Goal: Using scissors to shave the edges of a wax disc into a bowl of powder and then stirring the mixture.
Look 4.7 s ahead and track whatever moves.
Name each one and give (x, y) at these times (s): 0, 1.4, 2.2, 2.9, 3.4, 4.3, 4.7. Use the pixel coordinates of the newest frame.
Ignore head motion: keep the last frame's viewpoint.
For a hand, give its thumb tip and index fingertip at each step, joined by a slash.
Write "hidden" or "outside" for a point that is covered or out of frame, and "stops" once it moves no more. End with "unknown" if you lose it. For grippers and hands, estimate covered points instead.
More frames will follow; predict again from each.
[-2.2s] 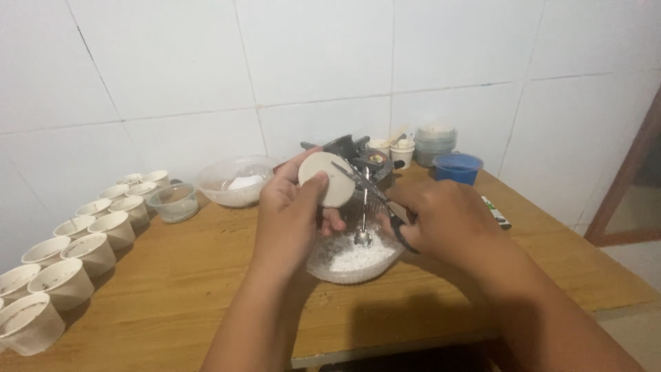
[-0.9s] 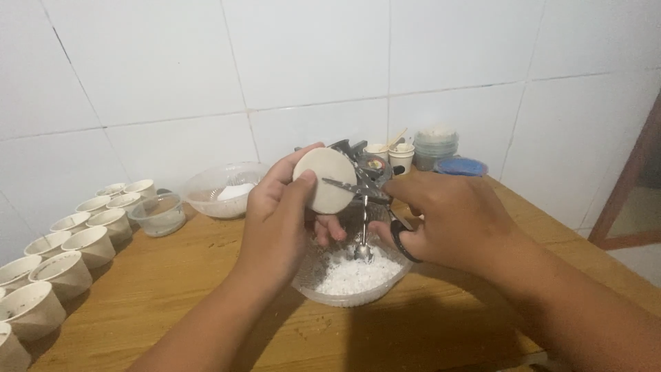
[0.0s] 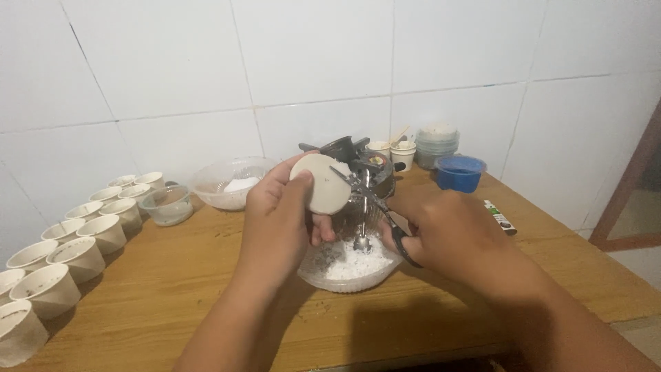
white wax disc: (320, 183) (321, 192) (296, 187) (308, 181) (334, 184) (330, 187) (328, 187)
black-handled scissors: (374, 198) (380, 200) (399, 198) (384, 202) stops
left hand: (306, 175)/(331, 162) (304, 184)/(324, 167) (288, 194)/(286, 171) (302, 190)/(292, 180) (333, 195)/(328, 166) stops
right hand: (392, 226)/(402, 218) (391, 226)/(409, 225) (403, 213)/(421, 235) (382, 234)/(386, 202) (402, 221)/(393, 180) (421, 236)/(395, 204) (426, 237)/(421, 228)

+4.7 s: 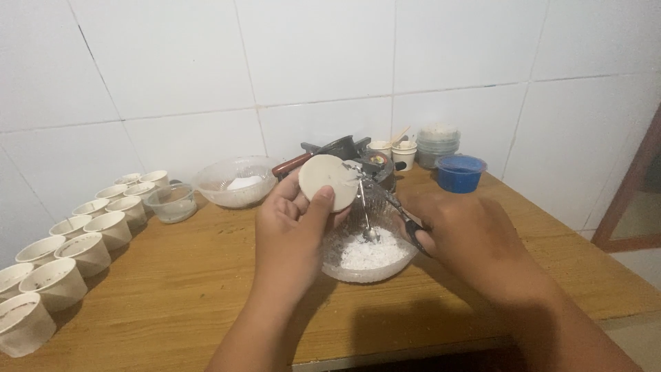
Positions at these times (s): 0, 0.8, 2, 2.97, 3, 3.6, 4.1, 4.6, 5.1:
white wax disc: (328, 182) (334, 178) (356, 192) (337, 185) (337, 185) (332, 185) (319, 177) (331, 183) (336, 181)
black-handled scissors: (385, 194) (394, 190) (400, 185) (380, 196) (380, 195) (380, 197) (389, 193) (379, 194) (381, 193)
left hand: (331, 190)/(326, 163) (330, 195)/(331, 158) (339, 216)/(357, 174) (341, 191)/(332, 162) (342, 191)/(332, 161) (338, 190)/(331, 165) (328, 188)/(306, 151) (333, 193)/(321, 162) (340, 188)/(335, 161)
right hand: (424, 232)/(419, 223) (434, 214)/(399, 175) (435, 219)/(403, 172) (394, 222)/(390, 191) (395, 223)/(391, 190) (404, 227)/(402, 221) (428, 223)/(404, 202) (386, 224)/(387, 182) (395, 217)/(403, 212)

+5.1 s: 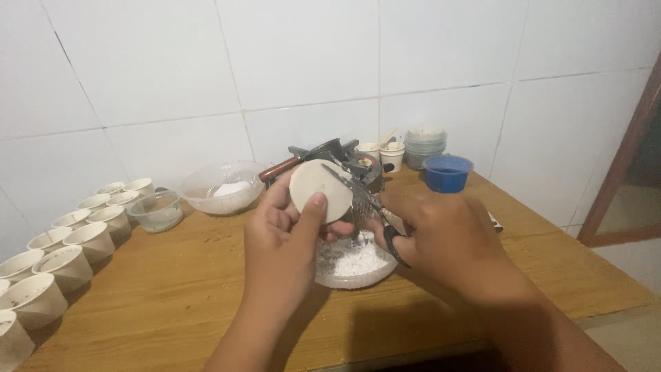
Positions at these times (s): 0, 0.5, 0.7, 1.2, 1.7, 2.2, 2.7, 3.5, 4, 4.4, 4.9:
white wax disc: (320, 188) (303, 187) (314, 187) (307, 179) (344, 199) (344, 200) (314, 188) (319, 192) (321, 195) (315, 193) (311, 191)
black-handled scissors: (368, 198) (372, 194) (367, 200) (381, 187) (381, 191) (387, 189) (372, 194) (366, 201) stops
left hand: (324, 195)/(319, 167) (306, 191)/(285, 170) (314, 199)/(299, 162) (302, 198)/(298, 170) (325, 217)/(345, 189) (325, 217)/(344, 188) (301, 191)/(295, 179) (322, 197)/(325, 173) (319, 197)/(328, 176) (313, 195)/(328, 179) (311, 194)/(313, 169)
right hand: (382, 222)/(390, 216) (370, 231)/(380, 202) (367, 235)/(378, 212) (386, 203)/(399, 172) (423, 227)/(382, 174) (434, 220)/(387, 173) (367, 229)/(390, 195) (375, 231)/(387, 207) (373, 238)/(395, 225) (377, 230)/(401, 225) (373, 227)/(404, 232)

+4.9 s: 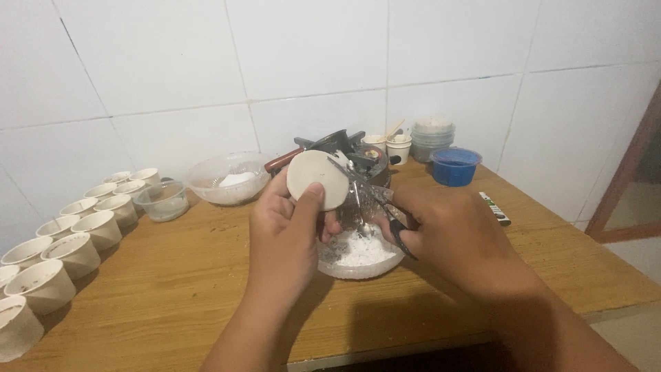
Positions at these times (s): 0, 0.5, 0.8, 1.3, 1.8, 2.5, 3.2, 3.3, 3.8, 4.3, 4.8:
white wax disc: (318, 180) (319, 179) (320, 179) (319, 179) (323, 180) (316, 178) (326, 129) (321, 120) (322, 147) (323, 128) (324, 129)
black-handled scissors: (372, 191) (369, 196) (373, 192) (378, 193) (372, 196) (383, 200) (378, 145) (371, 133) (374, 164) (384, 149) (371, 159)
left hand: (318, 183)/(320, 157) (322, 183)/(327, 164) (323, 184)/(326, 158) (321, 183)/(328, 165) (324, 186)/(331, 167) (320, 189)/(299, 146) (330, 142)/(331, 101) (319, 122)/(322, 87) (321, 147)/(323, 119) (307, 135)/(329, 136) (317, 135)/(309, 98)
right hand: (380, 217)/(411, 223) (375, 232)/(399, 220) (384, 223)/(412, 224) (382, 220)/(412, 225) (376, 230)/(390, 215) (377, 230)/(396, 216) (382, 186)/(404, 180) (377, 175)/(400, 152) (378, 192)/(408, 186) (382, 202)/(442, 199) (350, 198)/(363, 200)

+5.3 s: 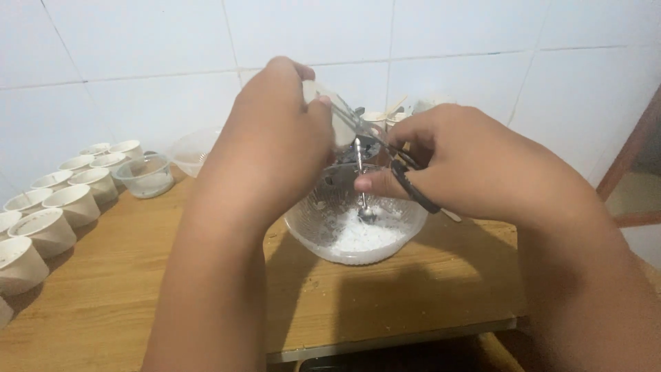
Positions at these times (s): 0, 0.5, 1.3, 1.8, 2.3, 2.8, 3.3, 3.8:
white wax disc: (329, 112) (342, 111) (329, 101) (335, 100) (335, 101) (339, 106) (336, 101) (343, 103)
left hand: (315, 98)/(308, 77) (328, 94)/(325, 77) (311, 108)/(313, 71) (331, 118)/(322, 70) (320, 114)/(318, 73) (321, 118)/(327, 77) (315, 113)/(314, 68) (332, 114)/(327, 71)
right hand: (355, 183)/(389, 195) (374, 184)/(412, 194) (388, 172)/(415, 183) (370, 183)/(383, 180) (395, 173)/(413, 180) (375, 181)/(416, 183) (394, 171)/(430, 175) (371, 188)/(414, 180)

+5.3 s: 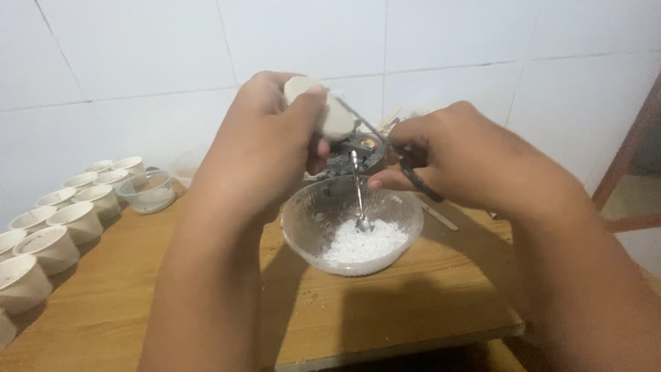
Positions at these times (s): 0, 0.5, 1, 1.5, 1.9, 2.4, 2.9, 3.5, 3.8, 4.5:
white wax disc: (324, 109) (327, 104) (319, 102) (310, 99) (310, 99) (323, 108) (314, 105) (329, 113) (318, 109) (319, 112)
left hand: (316, 90)/(322, 96) (319, 85)/(323, 115) (306, 120)/(308, 118) (296, 115)/(304, 113) (300, 116)/(305, 113) (309, 120)/(320, 110) (300, 119)/(306, 120) (315, 128)/(318, 130) (302, 121)/(310, 121) (299, 117)/(307, 123)
right hand: (373, 191)/(401, 187) (356, 195)/(405, 182) (368, 185)/(408, 182) (376, 181)/(405, 179) (371, 188)/(402, 183) (365, 189)/(406, 189) (370, 184)/(415, 185) (361, 189)/(404, 188) (376, 177)/(407, 175) (366, 185)/(415, 184)

